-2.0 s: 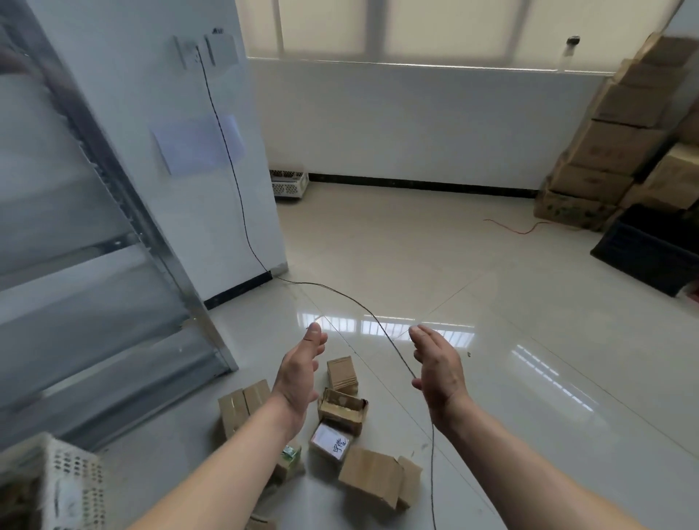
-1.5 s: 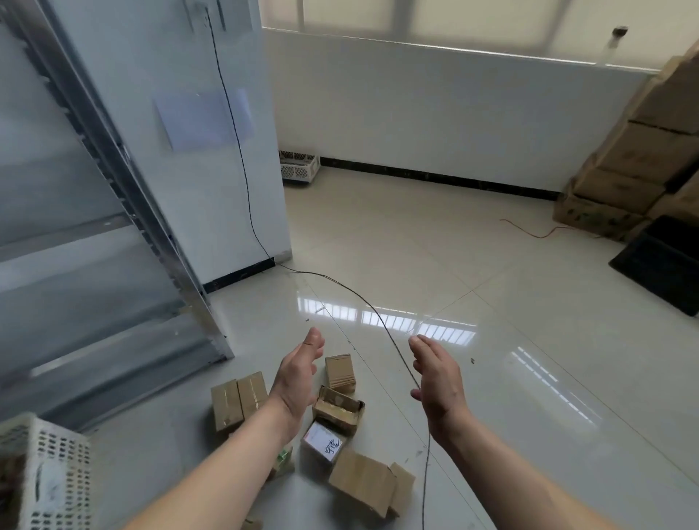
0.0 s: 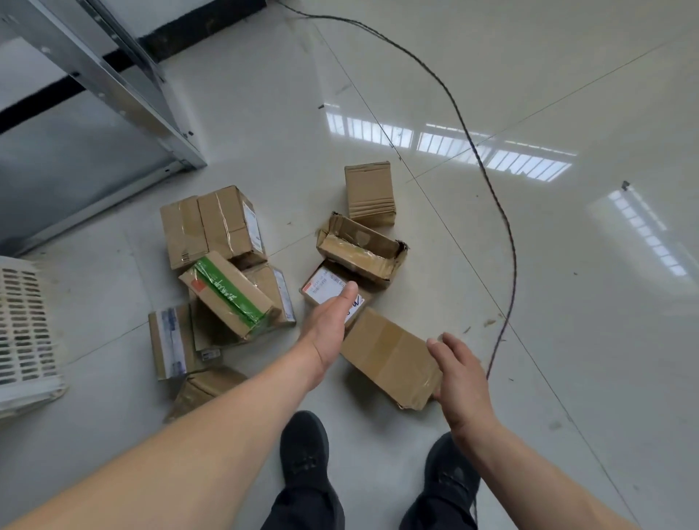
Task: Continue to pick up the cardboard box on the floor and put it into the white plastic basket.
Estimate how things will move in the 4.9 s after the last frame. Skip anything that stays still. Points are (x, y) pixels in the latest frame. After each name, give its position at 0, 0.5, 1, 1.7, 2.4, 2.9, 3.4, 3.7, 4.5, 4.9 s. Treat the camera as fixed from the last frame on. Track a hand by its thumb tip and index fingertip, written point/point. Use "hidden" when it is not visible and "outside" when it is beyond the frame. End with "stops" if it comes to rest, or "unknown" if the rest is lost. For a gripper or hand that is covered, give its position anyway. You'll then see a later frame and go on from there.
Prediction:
brown cardboard box with label marked 1186: (391, 357) (391, 359) (385, 364) (394, 347) (390, 322) (332, 286) (27, 310) hidden hidden hidden
left hand: (349, 284)/(363, 306) (360, 312)/(366, 325) (361, 308)/(353, 321) (339, 298)/(346, 319) (323, 278)/(348, 295) (221, 219)/(285, 250) outside/(38, 238) unknown
right hand: (431, 337)/(443, 329) (418, 358)/(439, 344) (410, 346)/(430, 335) (437, 341)/(439, 338) (453, 324)/(449, 312) (463, 205)/(425, 264) (388, 2)/(353, 158) outside/(145, 115) unknown

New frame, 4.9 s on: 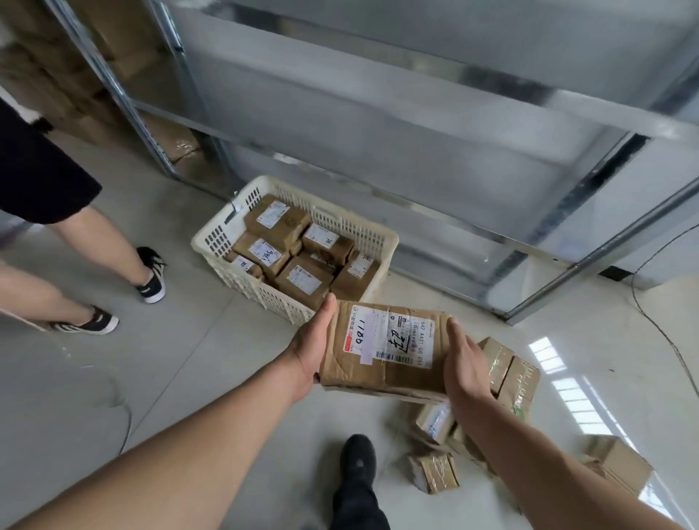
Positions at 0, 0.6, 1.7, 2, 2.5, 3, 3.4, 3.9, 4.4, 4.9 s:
brown cardboard box with label marked 1186: (386, 349) (333, 274) (263, 261) (264, 262) (264, 259) stops
left hand: (327, 296)/(359, 323) (281, 207)/(304, 225) (236, 194)/(244, 214) (243, 208)/(240, 220) (242, 218)/(241, 229) (241, 201)/(242, 214) (248, 158)/(250, 174) (286, 130)/(295, 149) (380, 181)/(381, 208) (502, 316)/(491, 321)
right hand: (453, 314)/(430, 336) (371, 219)/(359, 239) (271, 225)/(270, 238) (264, 240)/(265, 244) (255, 240)/(261, 241) (260, 221)/(279, 227) (273, 175)/(292, 188) (317, 151)/(334, 177) (419, 254)/(433, 273) (556, 424)/(546, 415)

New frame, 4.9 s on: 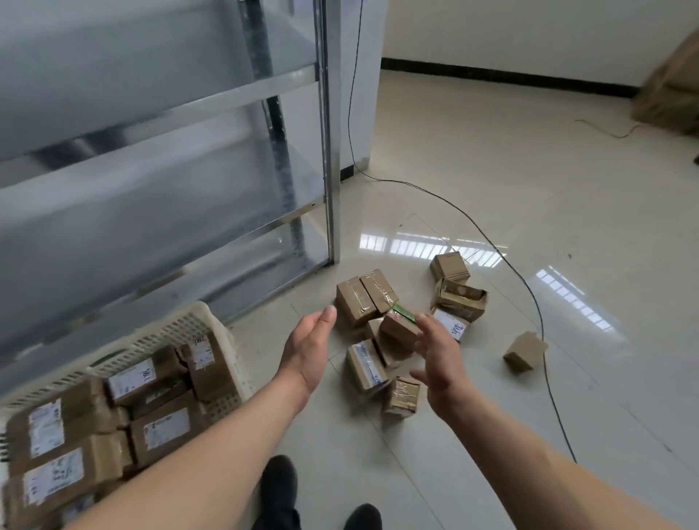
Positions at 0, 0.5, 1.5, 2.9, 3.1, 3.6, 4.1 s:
cardboard box with green tape: (401, 326) (401, 326) (401, 326) (406, 274) (396, 267) (360, 278) (280, 340)
left hand: (328, 304)/(327, 307) (378, 256)/(375, 263) (387, 251)/(381, 264) (377, 249)/(388, 266) (363, 241)/(376, 256) (314, 260)/(336, 274) (211, 330)/(247, 338)
right hand: (415, 321)/(407, 324) (448, 271)/(449, 276) (439, 267)/(441, 274) (436, 252)/(428, 265) (430, 242)/(420, 256) (395, 241)/(384, 263) (306, 288)/(305, 320)

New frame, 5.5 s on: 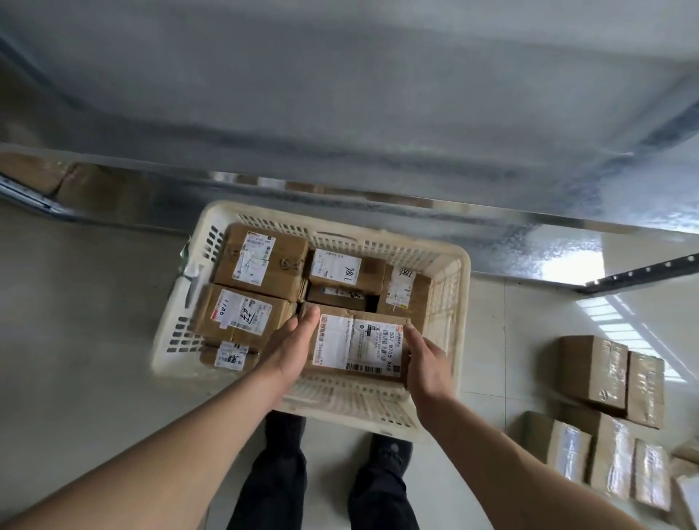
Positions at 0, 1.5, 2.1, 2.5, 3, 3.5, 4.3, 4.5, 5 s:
cardboard box with green tape: (356, 344) (344, 306) (337, 303) (335, 297) stops
left hand: (318, 297)/(307, 306) (326, 295)/(307, 283) (326, 297)/(320, 290) (341, 281)/(330, 273) (388, 270)/(374, 280) unknown
right hand: (403, 322)/(386, 340) (359, 290)/(368, 293) (361, 290)/(378, 292) (384, 273)/(397, 277) (545, 294)/(483, 284) outside unknown

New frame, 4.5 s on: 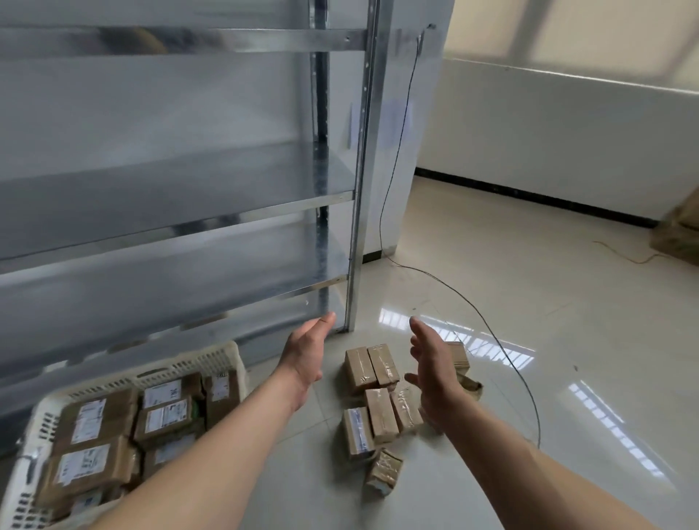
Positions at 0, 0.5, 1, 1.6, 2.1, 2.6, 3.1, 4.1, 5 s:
crumpled cardboard box with label marked 7786: (471, 387) (471, 387) (471, 387) (471, 387) (471, 387) (471, 387) (471, 387) (464, 373) (481, 295)
left hand: (331, 311)/(328, 313) (419, 291)/(407, 298) (435, 297)/(427, 302) (522, 290)/(500, 295) (524, 282)/(505, 288) (501, 279)/(490, 287) (471, 327)/(462, 335) (450, 342)/(446, 355) (451, 266)/(460, 279)
right hand: (409, 319)/(403, 318) (492, 315)/(483, 312) (520, 324)/(518, 323) (609, 305)/(593, 305) (599, 295)/(586, 296) (549, 292)/(547, 293) (507, 344)/(505, 349) (490, 358)/(485, 366) (512, 283)/(510, 284)

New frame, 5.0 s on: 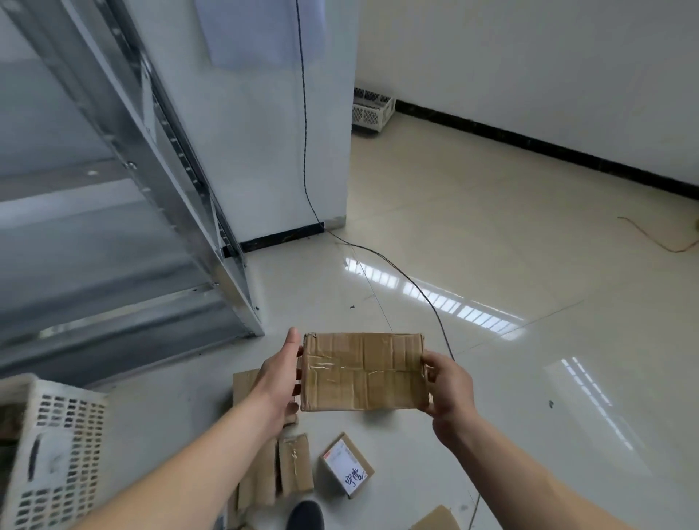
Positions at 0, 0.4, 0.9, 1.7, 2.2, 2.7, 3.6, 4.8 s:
crumpled cardboard box with label marked 7786: (363, 372) (364, 369) (321, 382) outside outside outside outside outside
left hand: (293, 328)/(319, 348) (283, 346)/(326, 365) (211, 381)/(269, 383) outside unknown
right hand: (420, 359)/(414, 362) (422, 357)/(422, 364) (387, 342)/(378, 362) outside outside outside outside outside

